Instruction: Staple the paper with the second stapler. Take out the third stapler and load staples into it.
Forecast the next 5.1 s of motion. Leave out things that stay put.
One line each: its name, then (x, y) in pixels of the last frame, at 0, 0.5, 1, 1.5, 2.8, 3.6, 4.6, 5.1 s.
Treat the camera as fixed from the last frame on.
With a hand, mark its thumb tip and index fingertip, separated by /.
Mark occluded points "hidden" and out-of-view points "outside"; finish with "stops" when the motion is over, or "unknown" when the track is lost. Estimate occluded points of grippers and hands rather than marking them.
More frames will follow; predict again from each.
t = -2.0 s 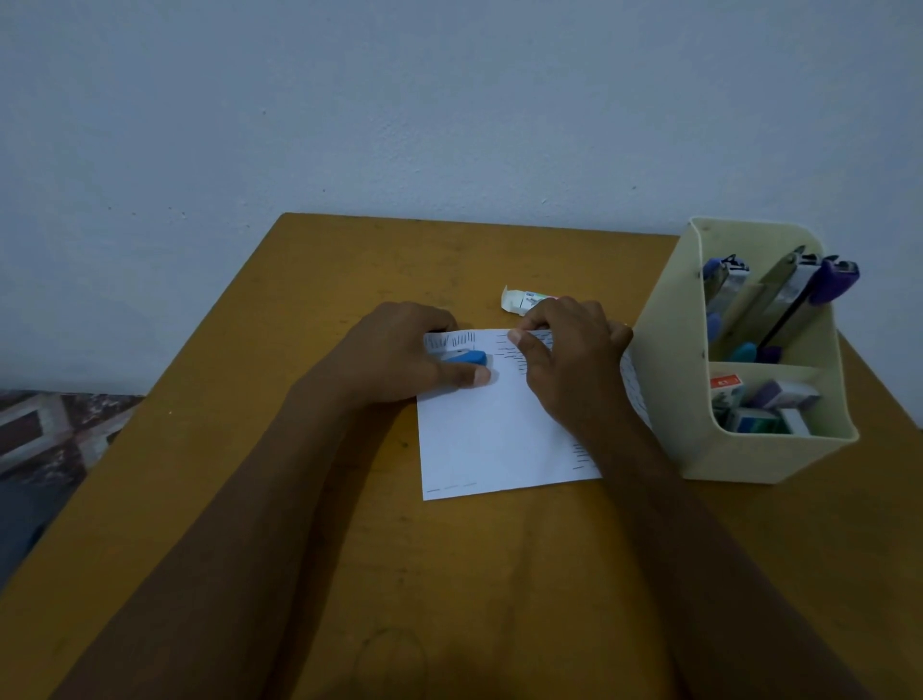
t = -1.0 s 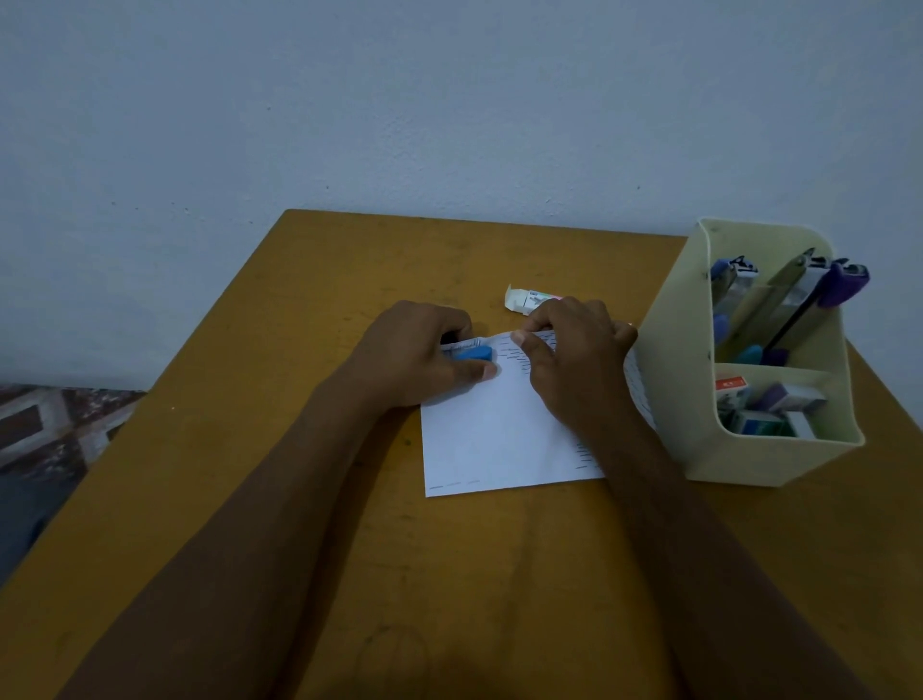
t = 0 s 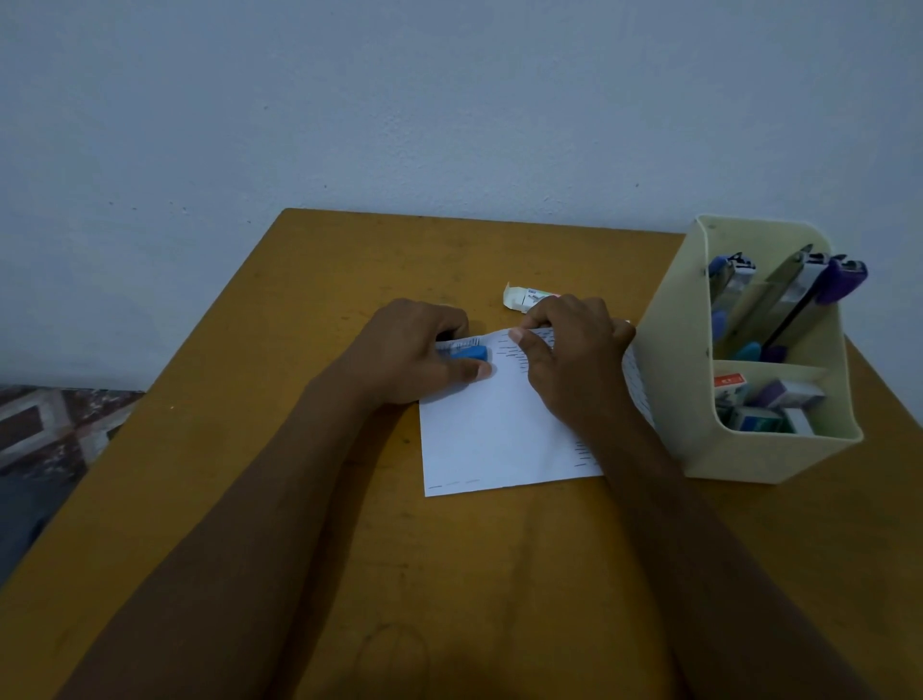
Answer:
stapler with dark blue tip: (453, 354) (461, 366) (451, 354) (455, 367) (469, 318) (854, 203) (764, 322) (753, 305)
stapler with light blue tip: (780, 305) (780, 305) (780, 305) (780, 305) (780, 305) (780, 305) (793, 309) (794, 173)
left hand: (496, 361)/(462, 358) (500, 376)/(473, 347) (493, 362)/(464, 355) (493, 377)/(467, 349) (467, 337)/(477, 303) (840, 213)/(877, 134) (827, 265)/(802, 243) (783, 64)/(767, 68)
right hand: (520, 330)/(526, 326) (521, 326)/(527, 325) (521, 329)/(527, 325) (522, 329)/(527, 328) (531, 336)/(521, 329) (833, 285)/(859, 224) (825, 313)/(853, 233) (778, 221)/(844, 120)

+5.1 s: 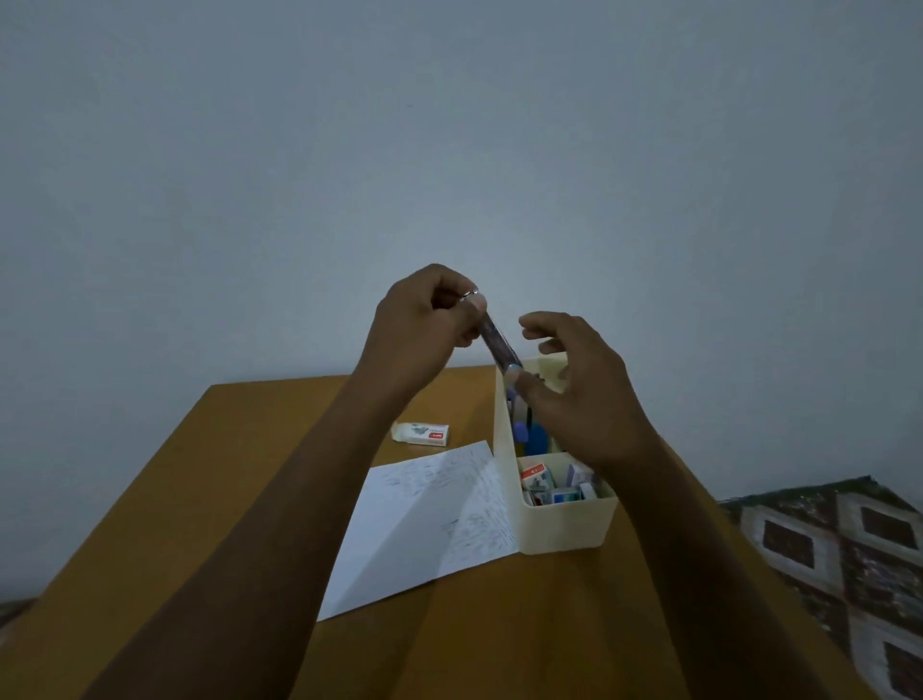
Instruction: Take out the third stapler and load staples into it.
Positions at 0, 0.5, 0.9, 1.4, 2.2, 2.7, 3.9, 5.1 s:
stapler with light blue tip: (499, 343) (389, 402) (389, 429) (385, 444) (355, 454) (392, 482) (399, 484) (400, 491)
left hand: (476, 294)/(475, 293) (355, 386)/(363, 400) (370, 442)/(369, 450) (372, 450)/(375, 456) (342, 441)/(347, 437) (372, 505)/(372, 481) (402, 474)/(407, 460) (399, 492)/(420, 439)
right hand: (505, 367)/(520, 313) (400, 404)/(398, 391) (402, 420)/(401, 419) (409, 432)/(405, 436) (425, 429)/(431, 424) (435, 420)/(432, 420) (418, 426)/(407, 431) (435, 421)/(412, 426)

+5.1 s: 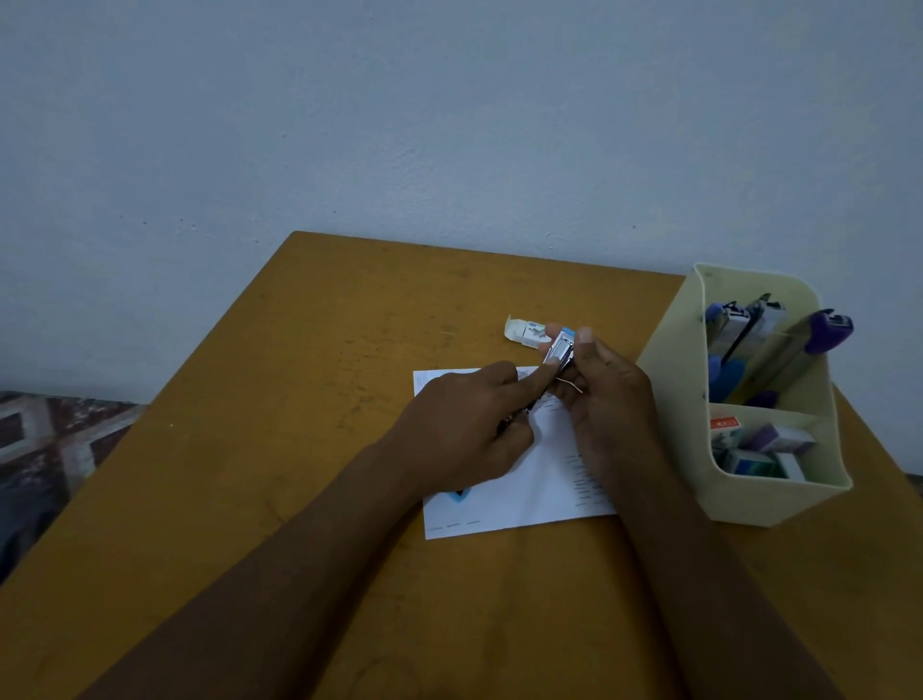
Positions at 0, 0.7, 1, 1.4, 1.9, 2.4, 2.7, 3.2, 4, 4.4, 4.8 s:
stapler with light blue tip: (525, 406) (524, 406) (524, 405) (524, 404) (521, 405) (520, 406) (521, 407) (509, 434) stops
short strip of staples: hidden hidden hidden hidden hidden hidden hidden (510, 368) (547, 321) (841, 463) outside
left hand: (531, 409)/(560, 349) (529, 405)/(560, 347) (529, 405)/(555, 367) (528, 406)/(529, 388) (531, 405)/(538, 383) (532, 409)/(529, 402) (530, 408)/(520, 408) (507, 373)/(524, 360) (530, 320)/(560, 307) (837, 459)/(853, 451) outside
right hand: (580, 329)/(545, 328) (578, 331)/(544, 329) (577, 330)/(542, 329) (560, 331)/(535, 336) (554, 336)/(537, 340) (555, 336)/(535, 343) (553, 337)/(537, 343) (556, 366)/(560, 363) (609, 344)/(594, 347) outside outside

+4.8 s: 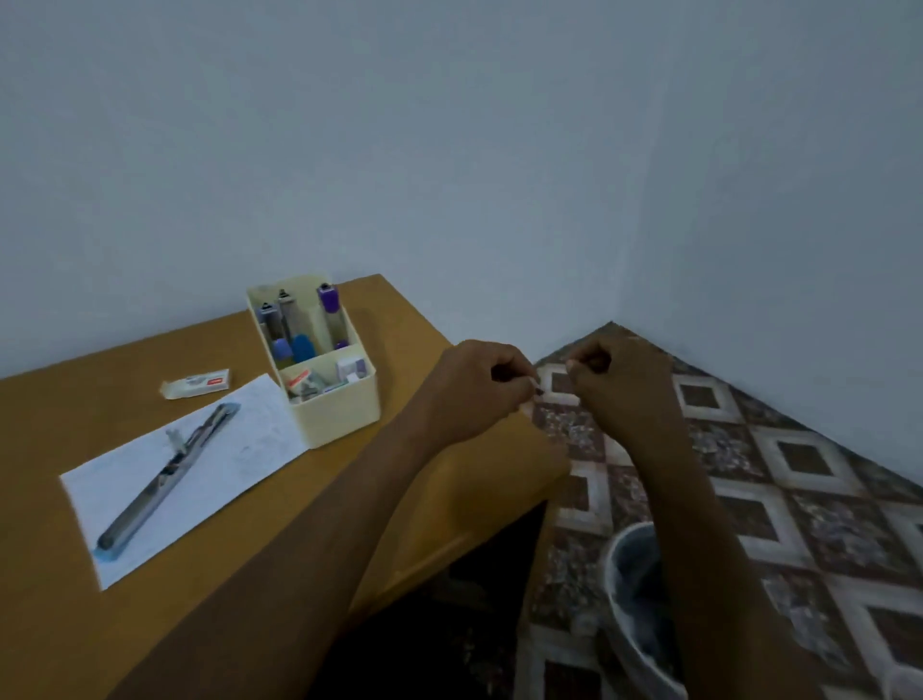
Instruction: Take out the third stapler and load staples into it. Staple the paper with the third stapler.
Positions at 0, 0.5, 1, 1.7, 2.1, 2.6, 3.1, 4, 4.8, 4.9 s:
small white and red staple box: (198, 384) (198, 384) (198, 384) (198, 384) (201, 383) (177, 393) (180, 402) (179, 404) (141, 400) (141, 400)
short strip of staples: hidden hidden hidden hidden hidden hidden (154, 414) (140, 419) (142, 392) (142, 389)
left hand: (529, 376)/(536, 384) (651, 449)/(686, 432) (471, 360)/(504, 366) (97, 396)/(115, 398) (111, 402)/(126, 389) (130, 394)/(128, 381) (123, 415)/(139, 396) (150, 415)/(149, 403) (127, 388)/(130, 377) (129, 386)/(131, 377)
right hand: (574, 358)/(569, 363) (726, 402)/(713, 404) (565, 365)/(555, 369) (193, 391)/(186, 396) (206, 387)/(197, 357) (192, 395)/(171, 381) (204, 405)/(185, 390) (202, 407)/(184, 392) (147, 395)/(152, 375) (141, 393)/(149, 377)

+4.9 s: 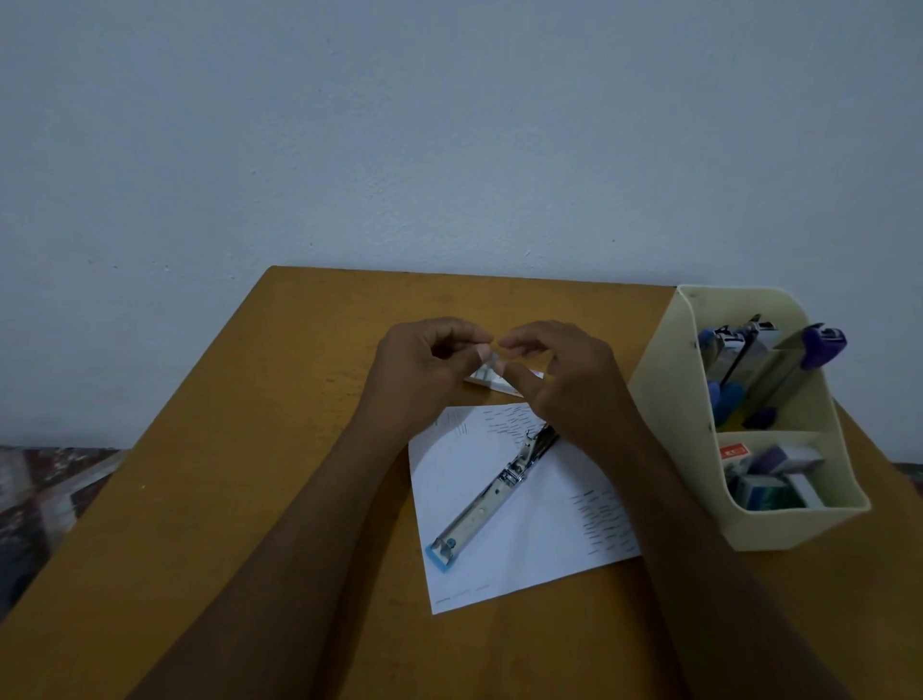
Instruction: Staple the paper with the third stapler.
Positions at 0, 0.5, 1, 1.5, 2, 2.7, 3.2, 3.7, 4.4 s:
stapler with light blue tip: (502, 485) (502, 485) (504, 487) (485, 413) (477, 412) stops
short strip of staples: (493, 355) (512, 350) (523, 355) (507, 381) (498, 405) (499, 409) hidden hidden hidden
left hand: (483, 346)/(488, 336) (486, 342)/(493, 335) (546, 482)/(521, 438) (487, 420)/(497, 404) (471, 420)/(482, 400) (471, 420)/(480, 402) (463, 416)/(475, 395) (468, 413)/(459, 395) (468, 410)/(484, 377)
right hand: (492, 361)/(503, 343) (515, 358)/(516, 347) (527, 359)/(526, 355) (509, 383)/(509, 379) (504, 409)/(498, 405) (506, 416)/(496, 404) (500, 425)/(481, 408) (515, 421)/(515, 404) (519, 419)/(519, 399)

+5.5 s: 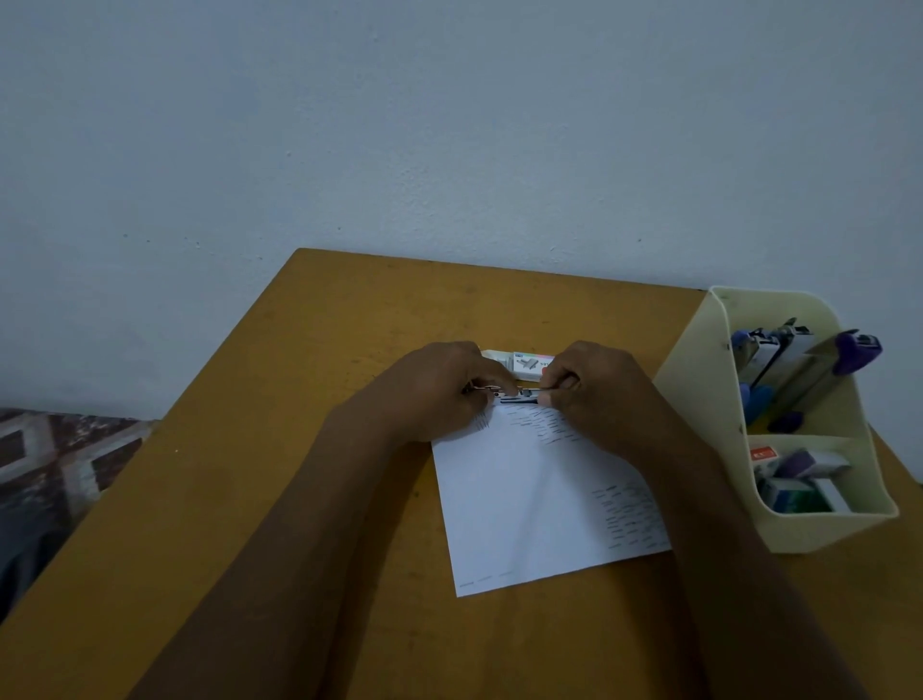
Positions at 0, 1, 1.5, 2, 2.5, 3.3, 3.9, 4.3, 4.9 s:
stapler with light blue tip: (496, 394) (497, 386) (503, 375) (516, 346) (467, 330) (421, 359) (434, 376) (451, 376) (471, 387)
white paper with handwriting: (542, 491) (542, 491) (542, 491) (542, 491) (543, 502) (549, 452) stops
left hand: (489, 391)/(520, 384) (487, 397)/(507, 372) (485, 380)/(472, 364) (532, 368)/(516, 344) (481, 344)/(461, 343) (437, 376)/(432, 362) (447, 397)/(453, 381) (469, 384)/(466, 380) (489, 402)/(485, 373)
right hand: (539, 393)/(544, 391) (545, 371)/(538, 371) (564, 347)/(554, 337) (534, 334)/(543, 317) (490, 401)/(488, 391) (522, 373)/(527, 369) (522, 374)/(528, 370) (524, 371)/(531, 369) (530, 370)/(532, 367)

